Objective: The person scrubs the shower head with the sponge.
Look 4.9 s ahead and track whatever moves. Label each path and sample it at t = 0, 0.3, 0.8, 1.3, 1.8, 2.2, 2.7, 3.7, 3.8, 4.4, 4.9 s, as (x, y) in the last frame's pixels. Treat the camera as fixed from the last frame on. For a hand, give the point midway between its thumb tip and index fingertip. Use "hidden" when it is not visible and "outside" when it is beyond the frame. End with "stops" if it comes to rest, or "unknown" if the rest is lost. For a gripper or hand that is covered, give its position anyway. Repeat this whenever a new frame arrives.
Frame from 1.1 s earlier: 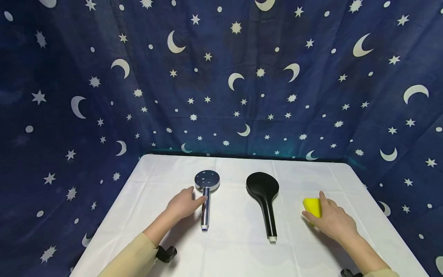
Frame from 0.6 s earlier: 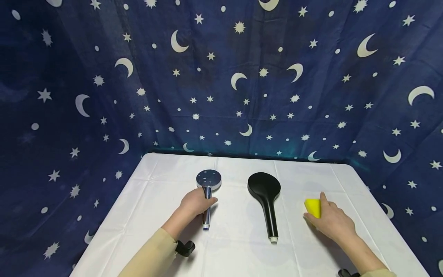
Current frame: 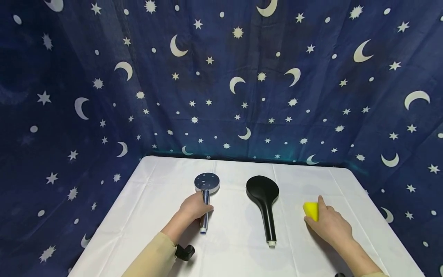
chrome shower head: (206, 192) (210, 189) (224, 182) (233, 182) (239, 169) (237, 178) (239, 181) (239, 182) (234, 184) (239, 182) (238, 182)
yellow sponge: (311, 210) (312, 208) (284, 187) (257, 172) (241, 186) (259, 165) (250, 165) (252, 168) (244, 175) (257, 169) (251, 168)
left hand: (209, 209) (210, 203) (219, 196) (226, 191) (229, 189) stops
right hand: (317, 208) (318, 205) (287, 185) (256, 174) (242, 190) (258, 168) (251, 167) (250, 170) (244, 177) (256, 169) (251, 171)

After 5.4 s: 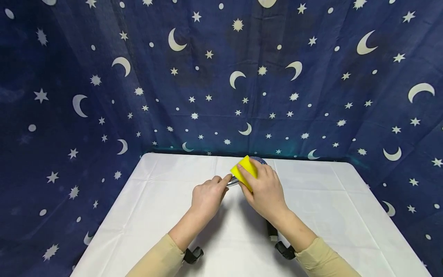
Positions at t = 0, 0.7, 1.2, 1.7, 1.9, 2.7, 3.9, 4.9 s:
chrome shower head: (235, 181) (243, 162) (239, 175) stops
yellow sponge: (244, 171) (240, 179) (264, 162) (245, 180) (260, 169) (254, 183) (273, 176) (259, 174)
right hand: (243, 174) (238, 183) (261, 165) (244, 187) (259, 175) (252, 188) (271, 181) (256, 179)

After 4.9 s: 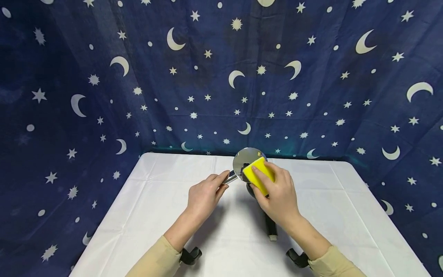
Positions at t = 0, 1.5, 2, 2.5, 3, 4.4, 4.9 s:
chrome shower head: (238, 172) (233, 183) (235, 184) (241, 179) (236, 173) (236, 175) (233, 164)
yellow sponge: (258, 174) (238, 168) (237, 165) (254, 157) (263, 151) (249, 156) (237, 181)
left hand: (230, 180) (231, 187) (230, 187) (228, 184) (232, 187) (240, 195) (237, 192)
right hand: (255, 178) (239, 171) (242, 173) (256, 156) (265, 149) (249, 163) (238, 188)

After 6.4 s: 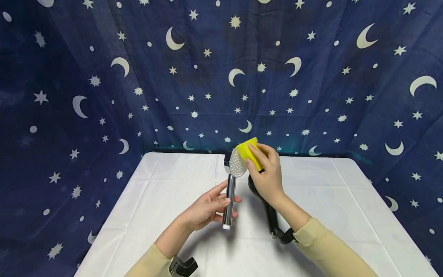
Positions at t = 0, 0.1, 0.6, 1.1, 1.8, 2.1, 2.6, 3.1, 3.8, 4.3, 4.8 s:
yellow sponge: (250, 152) (242, 158) (244, 155) (240, 164) (249, 157) (236, 168) (250, 158) (244, 166) (241, 173) (258, 167) (253, 169)
right hand: (248, 155) (242, 160) (244, 159) (239, 169) (246, 160) (235, 173) (247, 164) (243, 172) (240, 181) (256, 175) (253, 177)

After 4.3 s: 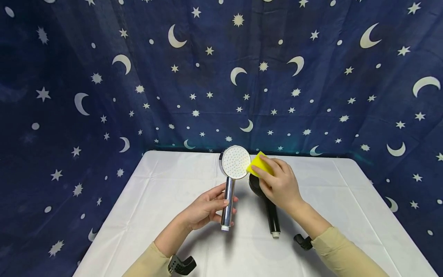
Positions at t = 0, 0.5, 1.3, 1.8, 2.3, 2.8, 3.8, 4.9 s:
yellow sponge: (260, 166) (255, 169) (258, 152) (253, 160) (241, 169) (238, 176) (250, 164) (262, 152)
right hand: (258, 174) (255, 176) (256, 158) (252, 166) (239, 176) (238, 183) (250, 170) (262, 157)

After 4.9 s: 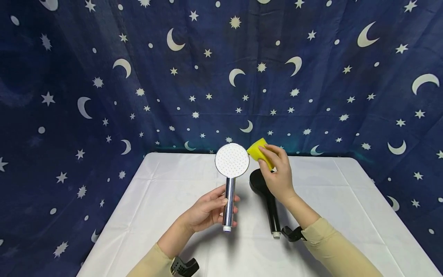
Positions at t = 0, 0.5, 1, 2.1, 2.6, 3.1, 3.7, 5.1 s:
chrome shower head: (231, 176) (227, 169) (225, 170) (226, 173) (230, 181) (238, 178) (233, 174) (213, 171)
yellow sponge: (260, 152) (241, 176) (238, 178) (236, 182) (235, 167) (251, 150) (254, 164) (253, 190)
left hand: (233, 193) (233, 184) (229, 183) (232, 189) (233, 191) (235, 198) (234, 191) (216, 177)
right hand: (260, 157) (241, 180) (238, 185) (236, 192) (236, 173) (255, 151) (257, 158) (253, 188)

